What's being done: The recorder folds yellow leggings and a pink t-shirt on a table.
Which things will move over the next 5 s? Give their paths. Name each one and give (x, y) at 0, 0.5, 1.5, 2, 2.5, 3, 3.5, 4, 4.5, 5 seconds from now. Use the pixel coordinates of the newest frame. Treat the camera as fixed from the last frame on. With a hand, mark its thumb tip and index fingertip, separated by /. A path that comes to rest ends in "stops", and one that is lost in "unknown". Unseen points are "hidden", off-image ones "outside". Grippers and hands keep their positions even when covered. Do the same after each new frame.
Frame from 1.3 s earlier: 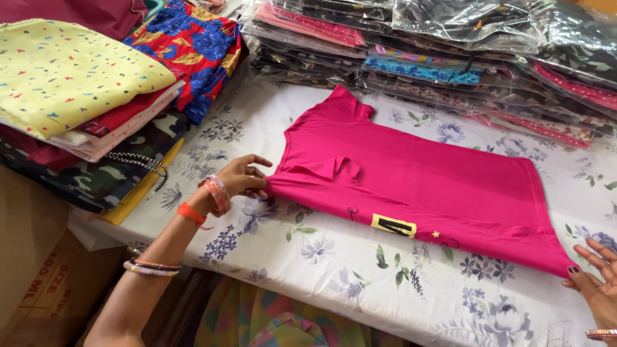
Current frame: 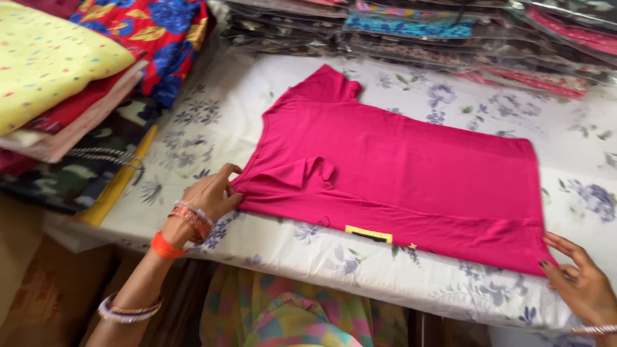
pink t-shirt: (390, 175) (391, 176) (385, 169) (385, 169) (385, 169) (385, 169) (378, 164) (388, 163) stops
left hand: (242, 197)/(240, 175) (294, 179)/(289, 159) (265, 235)/(264, 195) (318, 237)/(325, 194) (301, 257)/(309, 213) (310, 211)/(316, 204) (293, 232)/(310, 222) (298, 219)/(313, 212) (299, 195)/(308, 155) (302, 133)/(294, 123)
right hand: (543, 266)/(554, 239) (528, 237)/(529, 216) (483, 255)/(489, 219) (430, 261)/(431, 217) (464, 270)/(468, 233) (418, 210)/(416, 184) (287, 168)/(281, 151) (281, 126)/(280, 118) (433, 227)/(439, 191) (501, 174)/(508, 155)

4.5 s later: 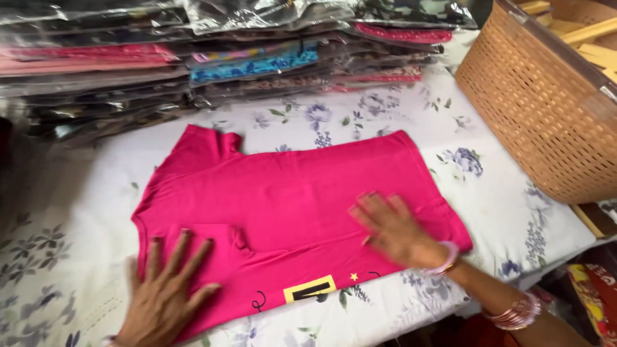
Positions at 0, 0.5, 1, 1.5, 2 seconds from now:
pink t-shirt: (299, 217) (299, 217) (290, 210) (297, 220) (293, 250)
left hand: (217, 290)/(206, 240) (189, 216)/(175, 205) (186, 147)/(161, 137) (175, 155)/(167, 148) (144, 264)/(132, 264)
right hand: (362, 243)/(352, 207) (394, 161)/(391, 142) (379, 134)/(369, 122) (396, 142)/(394, 134) (409, 175)/(405, 170)

